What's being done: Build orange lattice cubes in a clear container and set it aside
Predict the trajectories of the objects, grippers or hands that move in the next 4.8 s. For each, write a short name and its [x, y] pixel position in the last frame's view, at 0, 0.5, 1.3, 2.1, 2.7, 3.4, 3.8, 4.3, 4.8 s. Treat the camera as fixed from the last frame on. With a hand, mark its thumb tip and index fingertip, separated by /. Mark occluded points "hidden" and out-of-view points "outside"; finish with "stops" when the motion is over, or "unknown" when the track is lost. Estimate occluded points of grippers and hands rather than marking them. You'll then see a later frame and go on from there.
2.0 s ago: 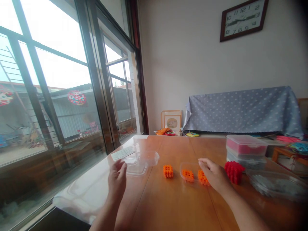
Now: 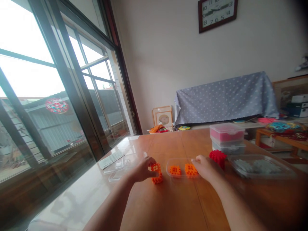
orange lattice piece: [154, 168] [179, 162] [188, 166] hidden hidden hidden hidden hidden hidden
orange lattice piece: [157, 178] [157, 178] [157, 178] [154, 178] [162, 167] [176, 168] stops
orange lattice piece: hidden hidden hidden hidden [159, 181] [159, 181] [159, 181] [157, 175] [156, 170]
left hand: [157, 175]/[156, 165] [182, 170]/[183, 159] [189, 169]/[188, 163] [157, 186]/[157, 174] [164, 174]/[162, 164] [177, 169]/[176, 174] [167, 166]/[170, 166] [162, 183]/[159, 172] [159, 174]/[157, 168]

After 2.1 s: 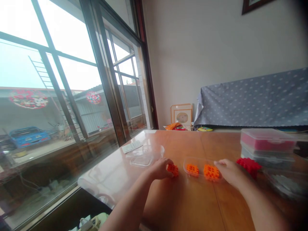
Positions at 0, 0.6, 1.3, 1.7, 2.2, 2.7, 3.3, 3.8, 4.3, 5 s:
orange lattice piece: [172, 169] [180, 161] [195, 166] [192, 166] [192, 166] [192, 166] hidden hidden hidden hidden
orange lattice piece: hidden [175, 173] [175, 173] [175, 173] [174, 168] [173, 163] [191, 164] [194, 166] [192, 165] hidden
orange lattice piece: hidden hidden hidden hidden hidden [174, 173] hidden hidden [174, 169] [190, 161]
left hand: [173, 177]/[174, 167] [181, 169]/[180, 159] [195, 167]/[194, 171] [185, 161]/[188, 162] [178, 176]/[176, 165] [176, 167]/[175, 161] [194, 167]/[194, 162] [194, 166]/[192, 173] [175, 176]/[176, 165] [191, 167]/[191, 160]

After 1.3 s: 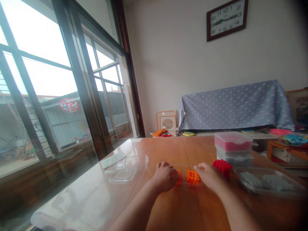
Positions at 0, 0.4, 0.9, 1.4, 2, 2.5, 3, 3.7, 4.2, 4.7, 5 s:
orange lattice piece: [158, 186] [158, 186] [157, 180] [156, 175] [174, 173] [177, 175] [175, 174] hidden hidden hidden hidden
orange lattice piece: hidden hidden hidden [157, 186] hidden hidden [157, 181] [172, 171] [176, 173] stops
left hand: [178, 176]/[177, 181] [168, 171]/[171, 171] [161, 189]/[160, 177] [159, 179]/[158, 172] [176, 177]/[176, 171] [176, 175]/[174, 183] [158, 190]/[159, 176] [173, 177]/[173, 170] [176, 175]/[175, 182] [158, 182]/[161, 173] [154, 190]/[157, 179]

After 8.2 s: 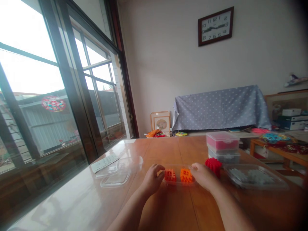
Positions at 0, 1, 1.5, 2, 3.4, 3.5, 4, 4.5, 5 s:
clear container with orange lattice pieces: [178, 176] [170, 179] stops
empty clear container: [131, 164] [131, 164] [131, 164] [131, 167] [143, 162] stops
clear plastic lid: [109, 172] [109, 172] [109, 172] [109, 172] [109, 172] [109, 172] [111, 172] [119, 176] [122, 175]
clear plastic lid with raised center: [115, 180] [115, 180] [115, 180] [115, 180] [109, 183] [109, 183] [108, 182] [115, 185] [114, 185]
left hand: [162, 174]/[165, 172] [155, 175]/[158, 177] [159, 179]/[161, 183] [141, 169]/[143, 165] [123, 179]/[124, 177] [123, 178]/[123, 174] [127, 175]/[124, 177] [128, 179]/[120, 173] [131, 181]/[124, 172]
right hand: [191, 170]/[191, 172] [183, 175]/[183, 172] [183, 174]/[183, 171] [185, 167]/[186, 168] [186, 165]/[186, 164] [186, 166]/[186, 164] [187, 166]/[188, 166] [187, 166]/[188, 167] [185, 169]/[186, 167]

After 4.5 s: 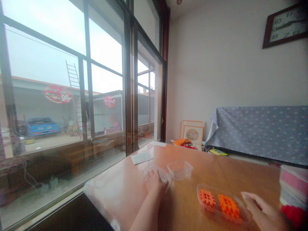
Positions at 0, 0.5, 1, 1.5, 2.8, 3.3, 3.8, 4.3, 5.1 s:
clear container with orange lattice pieces: [221, 205] [221, 205] [221, 205] [221, 205] [221, 205] [221, 205] [219, 200] [218, 201] [216, 198]
clear plastic lid: [155, 174] [158, 174] [156, 175] [157, 176] [214, 180] [219, 194] [219, 196] [218, 197] [216, 195]
left hand: [166, 181]/[158, 171] [169, 185]/[162, 173] [168, 184]/[165, 176] [170, 180]/[167, 175] [195, 170]/[195, 169] [200, 178]/[197, 173] [205, 183]/[202, 187] unknown
right hand: [245, 198]/[243, 198] [243, 200]/[241, 198] [241, 197]/[239, 197] [244, 195]/[240, 196] [245, 186]/[236, 184] [243, 193]/[239, 191] [241, 201]/[238, 200] [239, 200]/[238, 203] [239, 201]/[241, 204]

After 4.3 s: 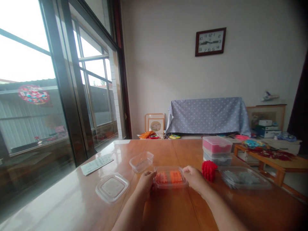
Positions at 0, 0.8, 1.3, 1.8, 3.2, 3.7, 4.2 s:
clear container with orange lattice pieces: [170, 179] [168, 178] [168, 177] [169, 178] [244, 172] [242, 170] [242, 170]
clear plastic lid: [170, 176] [168, 175] [168, 174] [169, 175] [245, 167] [243, 166] [243, 166]
right hand: [182, 172]/[182, 174] [182, 172]/[183, 174] [182, 171]/[182, 174] [183, 171]/[185, 179] [270, 171]/[272, 178] [264, 169]/[265, 177] [256, 175]/[254, 178]

